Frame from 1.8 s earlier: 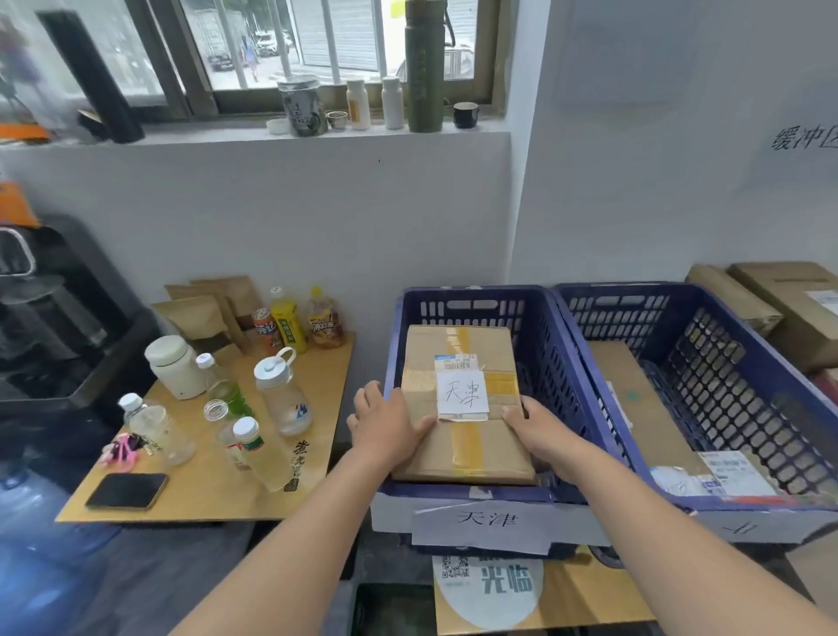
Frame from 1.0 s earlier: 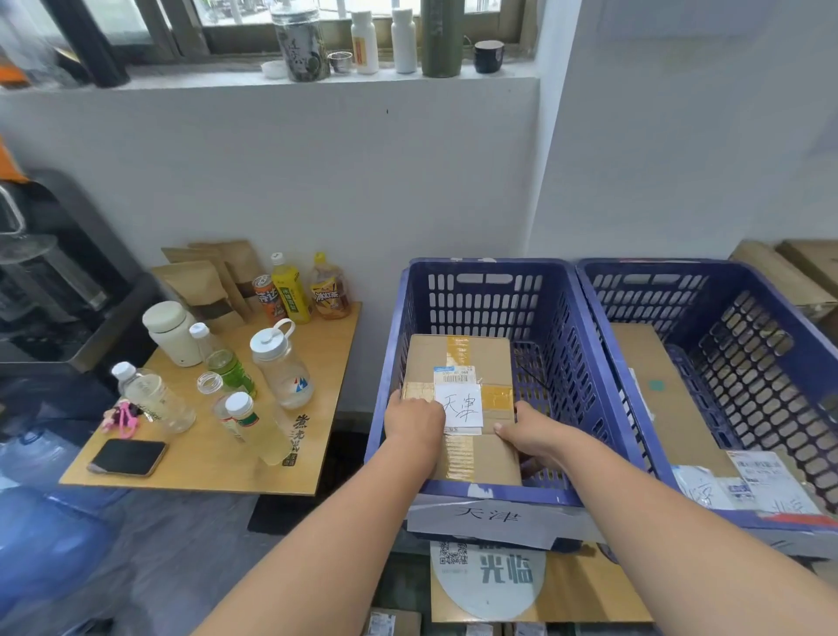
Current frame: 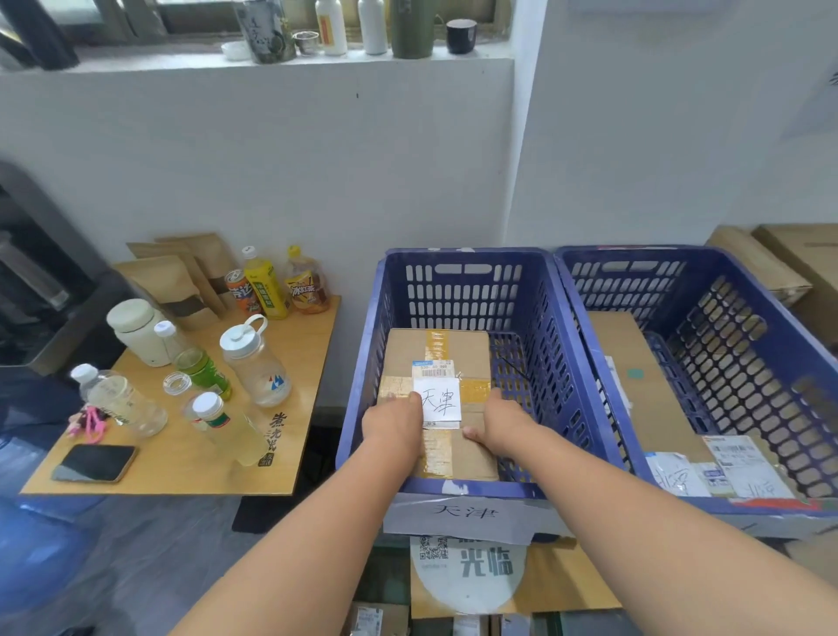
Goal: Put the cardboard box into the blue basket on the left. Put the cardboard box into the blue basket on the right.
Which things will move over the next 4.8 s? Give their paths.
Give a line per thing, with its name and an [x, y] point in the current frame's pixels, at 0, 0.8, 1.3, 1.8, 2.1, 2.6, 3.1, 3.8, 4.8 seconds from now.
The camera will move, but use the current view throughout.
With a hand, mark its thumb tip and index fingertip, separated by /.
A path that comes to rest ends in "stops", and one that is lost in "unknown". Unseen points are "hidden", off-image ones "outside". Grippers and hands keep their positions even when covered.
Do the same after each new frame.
large cardboard box with yellow tape: [437, 400] [401, 372] stops
left hand: [412, 442]/[411, 405] [772, 401]/[722, 318] outside outside outside outside outside outside outside
right hand: [464, 426]/[501, 386] outside outside outside outside outside outside outside outside

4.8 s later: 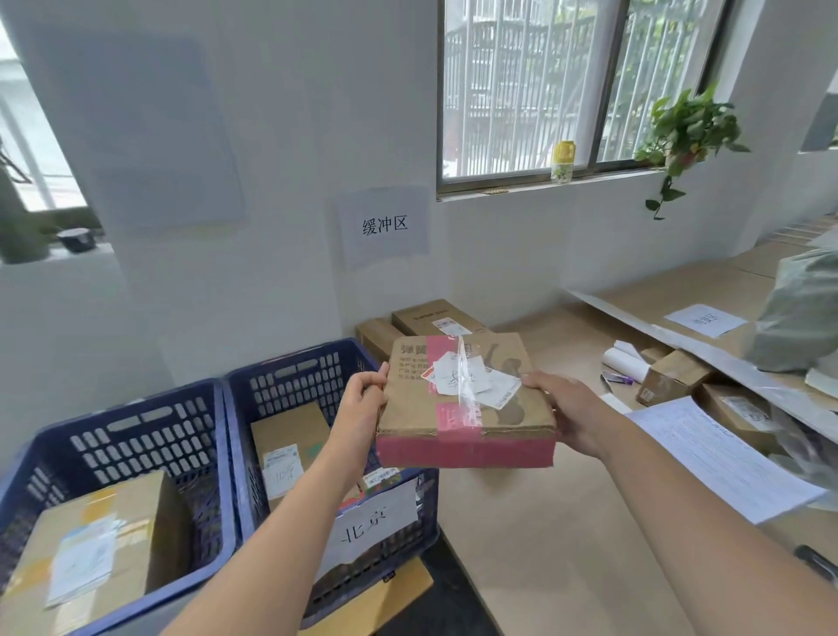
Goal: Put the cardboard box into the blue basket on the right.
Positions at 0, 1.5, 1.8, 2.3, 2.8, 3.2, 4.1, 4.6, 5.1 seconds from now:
flat cardboard box with pink tape: [465, 397] [437, 378] [425, 362] [344, 400] [179, 440] [179, 440] [318, 358] [328, 370] [366, 383]
left hand: [380, 398]/[390, 388] [377, 326]/[330, 292] [356, 340]/[358, 336] [270, 407]/[281, 393] [33, 477]/[60, 453] [31, 491]/[42, 468] [242, 374]/[240, 355] [275, 364]/[273, 354] [336, 369]/[307, 359]
right hand: [520, 382]/[514, 390] [473, 325]/[487, 307] [483, 327]/[494, 336] [397, 360]/[396, 371] [211, 391]/[223, 398] [200, 397]/[205, 405] [346, 340]/[342, 328] [345, 334]/[359, 307] [364, 357]/[364, 330]

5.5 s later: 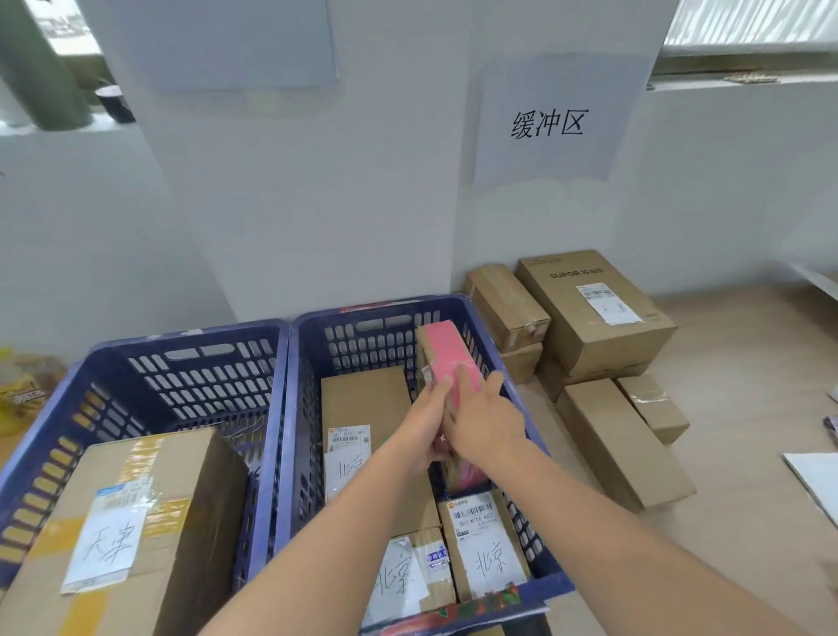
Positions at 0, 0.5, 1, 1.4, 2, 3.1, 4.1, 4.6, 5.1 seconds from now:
flat cardboard box with pink tape: [450, 387] [448, 409] [462, 406] [462, 404] [457, 414] [438, 371] [415, 384] [419, 386] [419, 390]
left hand: [449, 381]/[459, 386] [451, 408]/[441, 389] [466, 412]/[471, 392] [478, 421]/[460, 393] [434, 411]/[419, 398] [374, 422]/[359, 417] [370, 415]/[361, 402] [375, 417]/[363, 402] [380, 419]/[365, 403]
right hand: [445, 404]/[463, 368] [454, 419]/[463, 411] [482, 433]/[484, 410] [481, 436]/[483, 401] [479, 407]/[487, 408] [474, 373]/[492, 360] [460, 430]/[462, 391] [462, 436]/[457, 396] [465, 444]/[456, 406]

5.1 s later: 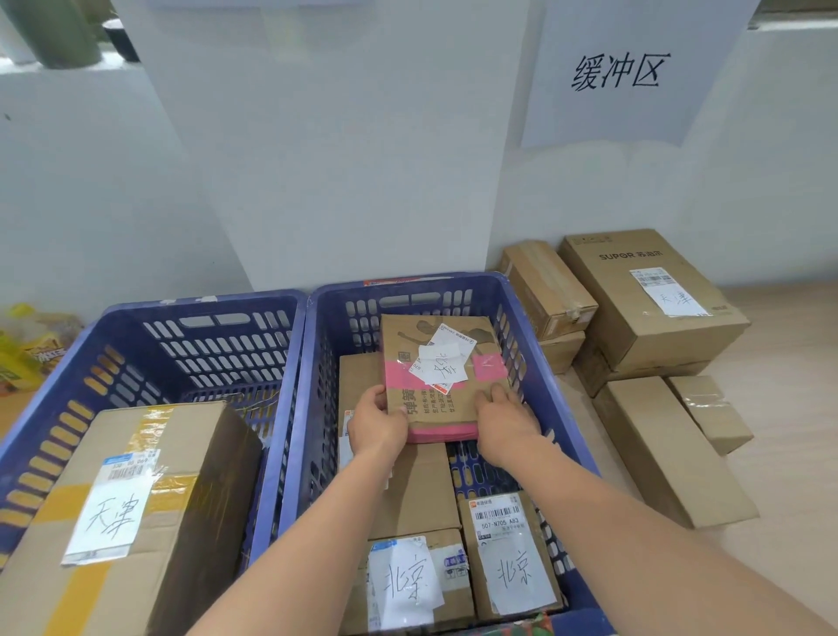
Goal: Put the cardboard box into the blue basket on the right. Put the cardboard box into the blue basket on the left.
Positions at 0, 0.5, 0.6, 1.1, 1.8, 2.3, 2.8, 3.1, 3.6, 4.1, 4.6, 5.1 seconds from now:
long narrow cardboard box: [673, 450] [673, 450] [673, 450] [673, 450] [706, 450] [728, 477] outside [551, 486] outside outside outside outside
left hand: [400, 406]/[384, 387] [413, 399]/[394, 372] [419, 406]/[395, 371] [613, 528]/[618, 474] [728, 520]/[705, 515] [746, 522]/[729, 515] [810, 524]/[817, 518] [453, 625]/[464, 508] outside unknown
right hand: [492, 440]/[484, 397] [491, 421]/[494, 360] [521, 418]/[534, 358] [702, 570]/[757, 529] [763, 527]/[770, 505] [771, 535]/[762, 532] outside outside outside unknown

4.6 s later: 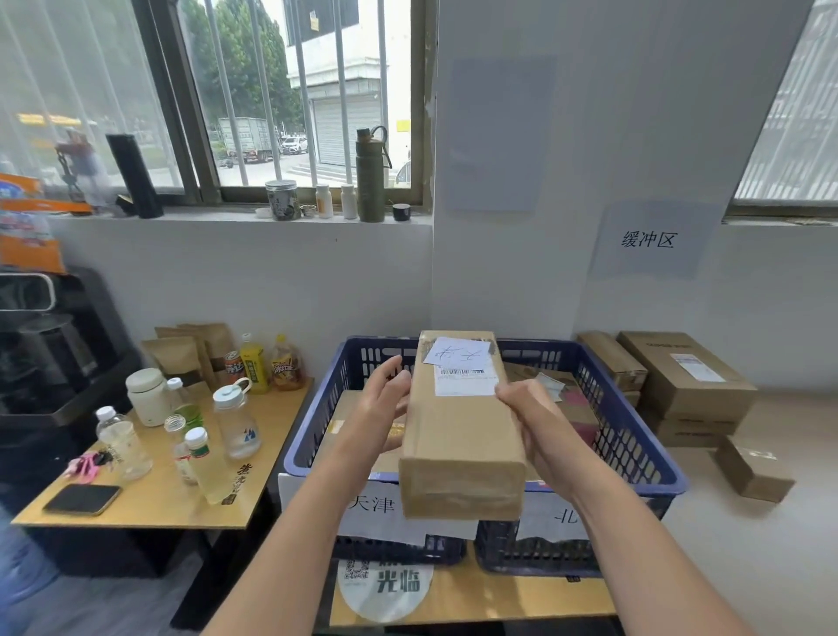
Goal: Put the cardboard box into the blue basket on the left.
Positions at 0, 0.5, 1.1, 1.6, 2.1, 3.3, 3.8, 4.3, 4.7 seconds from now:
long narrow cardboard box: [462, 422] [488, 437] [464, 395] [459, 376] [431, 368] [433, 428] [435, 436] [438, 452] [437, 466]
left hand: [408, 369]/[403, 353] [435, 414]/[448, 338] [450, 419]/[430, 363] [425, 375]/[428, 376] [410, 378]/[409, 367] [404, 437]/[404, 422] [405, 445]/[406, 433] [416, 448]/[419, 403] [415, 455]/[418, 412]
right hand: [492, 388]/[490, 394] [486, 427]/[488, 378] [534, 363]/[558, 310] [495, 389]/[497, 363] [462, 377]/[465, 350] [416, 444]/[444, 406] [418, 453]/[436, 428] [416, 460]/[427, 404] [439, 478]/[426, 430]

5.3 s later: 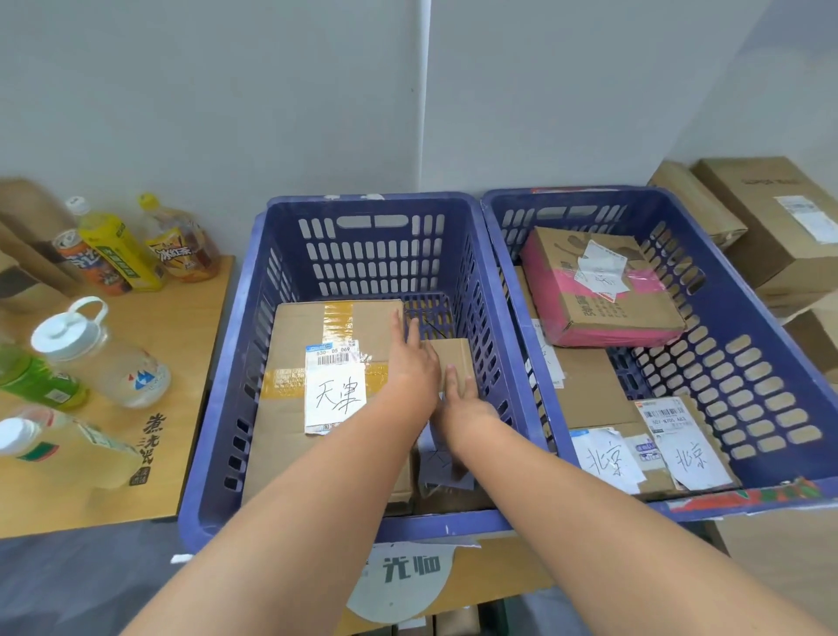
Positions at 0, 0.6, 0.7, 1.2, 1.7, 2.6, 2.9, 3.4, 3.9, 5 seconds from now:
long narrow cardboard box: [449, 420] [445, 419] [444, 419] [451, 412] hidden hidden hidden hidden hidden outside
small cardboard box with clear tape: [814, 344] [814, 344] [814, 344] [814, 344] [814, 344] [818, 344] [823, 345] outside outside [603, 345]
left hand: [429, 403]/[424, 338] [438, 411]/[430, 353] [438, 414]/[432, 355] [432, 386]/[433, 352] [683, 283]/[681, 241] outside outside outside outside [712, 583]/outside
right hand: [462, 440]/[433, 384] [456, 438]/[441, 392] [459, 432]/[443, 388] [448, 447]/[459, 431] outside outside outside outside outside outside

